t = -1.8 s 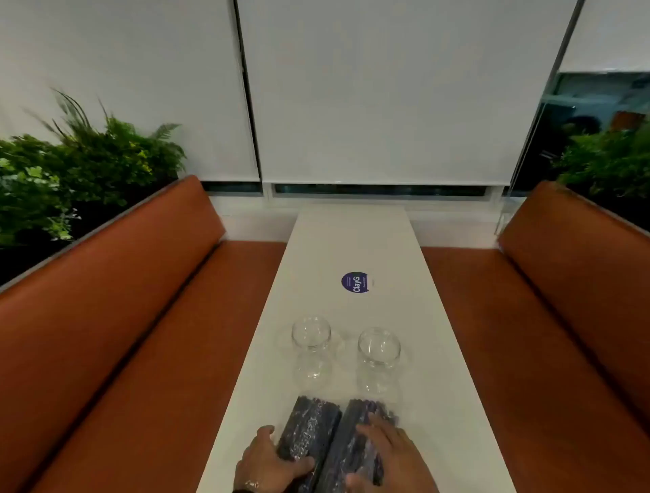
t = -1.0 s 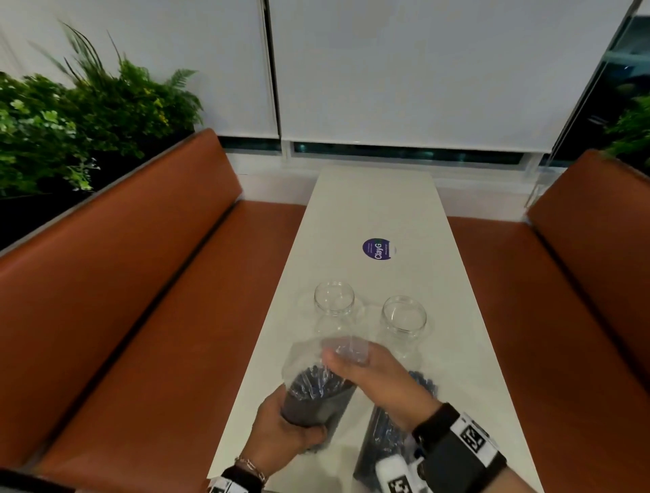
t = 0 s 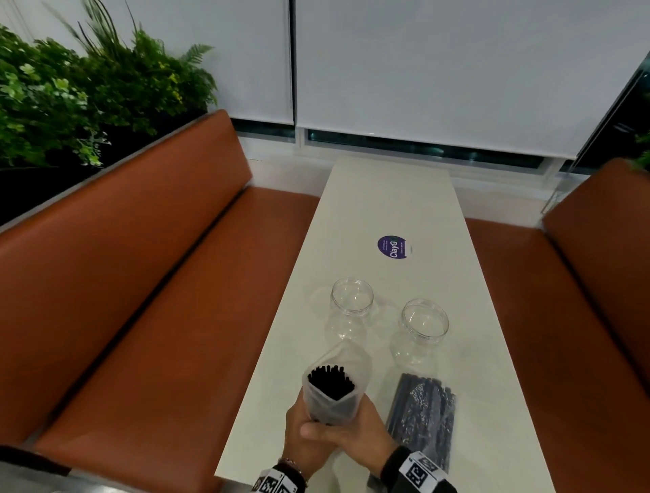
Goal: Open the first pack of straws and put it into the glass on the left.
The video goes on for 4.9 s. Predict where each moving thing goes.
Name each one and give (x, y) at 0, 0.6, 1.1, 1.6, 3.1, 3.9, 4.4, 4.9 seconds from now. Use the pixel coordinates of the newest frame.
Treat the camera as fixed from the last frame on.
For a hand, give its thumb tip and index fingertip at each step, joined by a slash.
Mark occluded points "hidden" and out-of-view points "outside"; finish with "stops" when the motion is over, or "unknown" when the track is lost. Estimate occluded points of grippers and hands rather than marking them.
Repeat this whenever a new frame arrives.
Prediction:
bundle of thin black straws: (331, 391) (325, 384) (332, 377) (263, 353) (344, 314) (346, 342) (352, 312) (369, 305)
narrow clear plastic bag: (334, 388) (324, 392) (329, 397) (260, 359) (351, 292) (352, 219) (380, 331) (406, 435)
clear glass jar: (350, 308) (350, 308) (350, 308) (342, 319) (339, 355) (344, 367) (347, 335) (370, 333)
right hand: (305, 437)/(316, 398) (312, 422)/(312, 405) (367, 338)/(366, 300) (332, 332)/(352, 282) (320, 370)/(344, 319) (325, 372)/(352, 327) (348, 341)/(382, 287) (410, 406)/(456, 373)

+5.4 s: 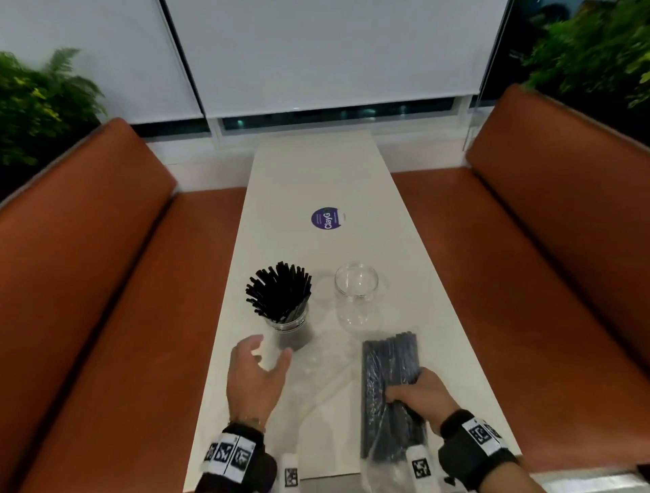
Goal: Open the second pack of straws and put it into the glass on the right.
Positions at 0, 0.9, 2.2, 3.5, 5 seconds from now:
bundle of thick black straws: (391, 396) (522, 334) (622, 410) (581, 468) (487, 434)
wide clear plastic bag: (391, 407) (527, 342) (568, 399) (588, 437) (503, 421)
left hand: (292, 351)/(266, 338) (419, 355)/(403, 347) (365, 362)/(360, 366) (345, 345)/(345, 347) (354, 368)/(348, 370)
right hand: (384, 404)/(397, 386) (404, 355)/(394, 332) (444, 371)/(437, 329) (472, 327)/(467, 308) (360, 360)/(359, 359)

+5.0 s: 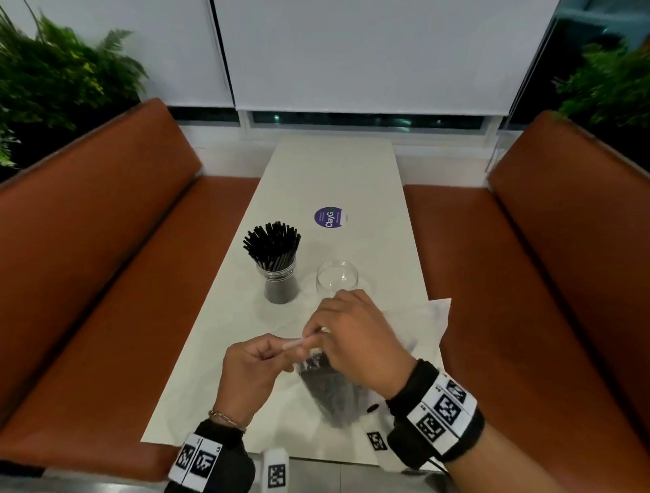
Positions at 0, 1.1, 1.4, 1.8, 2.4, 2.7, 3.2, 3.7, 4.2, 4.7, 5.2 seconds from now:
bundle of thick black straws: (333, 388) (330, 372) (316, 346) (322, 360) (322, 362) (334, 372) (336, 370) (330, 367) (328, 363) (336, 366) (331, 372)
wide clear plastic bag: (350, 381) (327, 349) (323, 329) (331, 350) (332, 349) (343, 365) (335, 377) (335, 372) (327, 370) (330, 383) (330, 389)
left hand: (304, 351)/(299, 352) (342, 402)/(323, 347) (343, 385)/(305, 299) (351, 401)/(319, 320) (356, 390)/(328, 336) (354, 410)/(335, 366) (350, 411)/(335, 377) (334, 398)/(332, 374) (328, 376)/(314, 357) (353, 413)/(334, 371) (349, 416)/(327, 379)
right hand: (310, 345)/(308, 343) (342, 350)/(343, 342) (335, 347)/(331, 330) (338, 364)/(338, 365) (336, 362)/(325, 351) (357, 385)/(345, 371) (359, 347)/(345, 358) (300, 405)/(339, 341) (299, 402)/(318, 362) (350, 383)/(333, 372) (362, 347)/(349, 369)

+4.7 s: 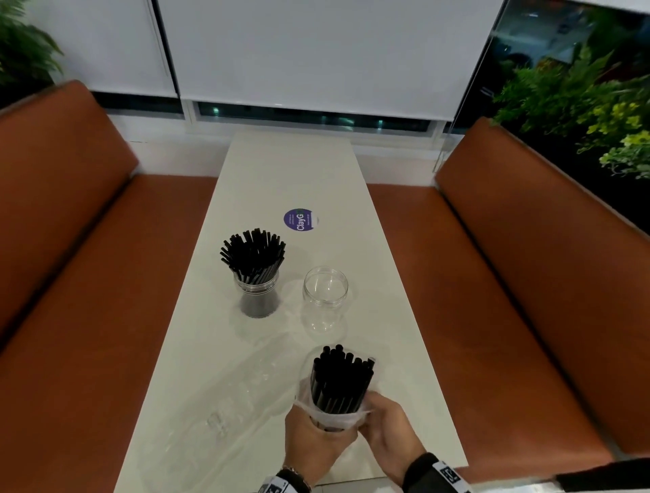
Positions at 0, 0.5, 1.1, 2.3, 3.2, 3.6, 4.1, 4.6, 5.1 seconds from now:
bundle of thick black straws: (340, 382) (335, 389) (337, 389) (252, 343) (350, 341) (349, 341) (357, 337) (361, 338) (308, 309)
wide clear plastic bag: (336, 401) (339, 408) (329, 421) (226, 370) (332, 340) (330, 337) (260, 303) (257, 305) (272, 312)
clear glass jar: (325, 298) (325, 298) (325, 298) (341, 338) (364, 351) (363, 353) (361, 350) (362, 354) (358, 358)
left hand: (365, 430)/(339, 388) (359, 434)/(333, 398) (357, 454)/(330, 397) (273, 395)/(251, 334) (327, 376)/(330, 331) (323, 371)/(329, 329) (333, 365)/(334, 325) (341, 359)/(345, 321) (377, 349)/(378, 326)
right hand: (357, 398)/(337, 389) (372, 361)/(359, 385) (367, 412)/(346, 414) (329, 364)/(343, 301) (337, 380)/(347, 318) (342, 380)/(347, 326) (335, 378)/(340, 340) (337, 378)/(337, 351) (328, 371)/(333, 333)

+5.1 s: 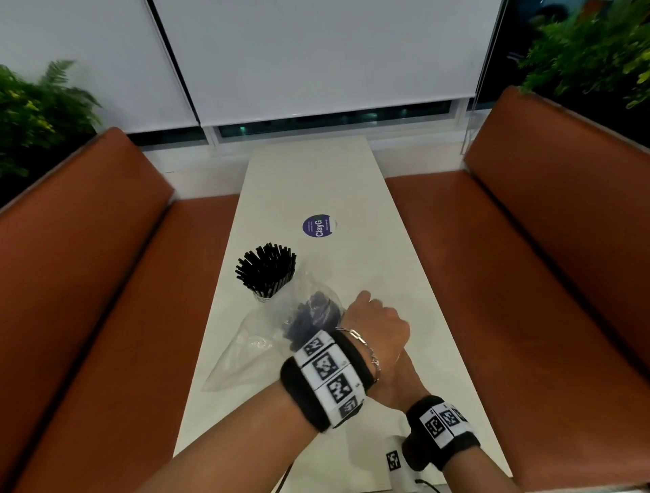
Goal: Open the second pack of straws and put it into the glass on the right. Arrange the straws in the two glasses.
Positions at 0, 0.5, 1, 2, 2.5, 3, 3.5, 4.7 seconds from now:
bundle of thick black straws: (315, 320) (353, 339) (360, 340) (351, 324) (349, 314) (351, 294) (338, 270) (337, 268)
wide clear plastic bag: (284, 325) (342, 332) (271, 295) (281, 373) stops
clear glass jar: (373, 366) (370, 369) (366, 366) (355, 356) (355, 356) (362, 342) (344, 295) (333, 283)
left hand: (388, 357)/(390, 332) (346, 289)/(327, 281) (194, 233)/(192, 290) (325, 364)/(286, 309) (359, 356)/(307, 314) (378, 321)/(361, 296) (365, 286)/(319, 257) (284, 319)/(243, 299)
right hand: (342, 382)/(349, 341) (341, 388)/(351, 355) (344, 380)/(382, 304) (322, 332)/(351, 278) (335, 308)/(340, 298) (336, 292)/(336, 288) (316, 248)/(319, 253) (301, 224)/(306, 221)

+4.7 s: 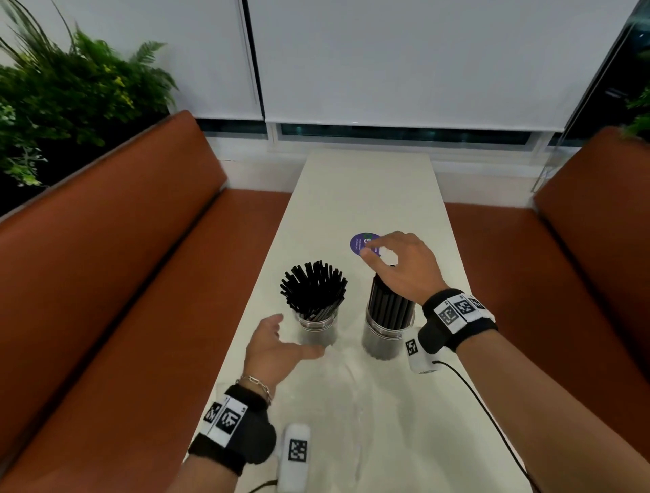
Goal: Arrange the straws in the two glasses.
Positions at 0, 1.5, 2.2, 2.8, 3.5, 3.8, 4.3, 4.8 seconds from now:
bundle of thin black straws: (315, 299) (310, 304) (314, 300) (315, 285) (314, 286) (314, 288) (323, 299) (323, 299)
wide clear plastic bag: (315, 412) (315, 412) (315, 412) (315, 412) (315, 412) (315, 412) (315, 412) (298, 454)
left hand: (323, 352)/(283, 316) (321, 314)/(306, 293) (331, 324)/(307, 295) (337, 328)/(309, 294) (337, 331)/(309, 295) (338, 335)/(307, 294) (278, 296)/(258, 279) outside/(244, 491)
right hand: (363, 251)/(367, 247) (299, 263)/(311, 262) (285, 257)/(308, 245) (296, 273)/(313, 255) (297, 274)/(310, 260) (292, 273)/(313, 248) (326, 349)/(341, 325) (347, 461)/(361, 460)

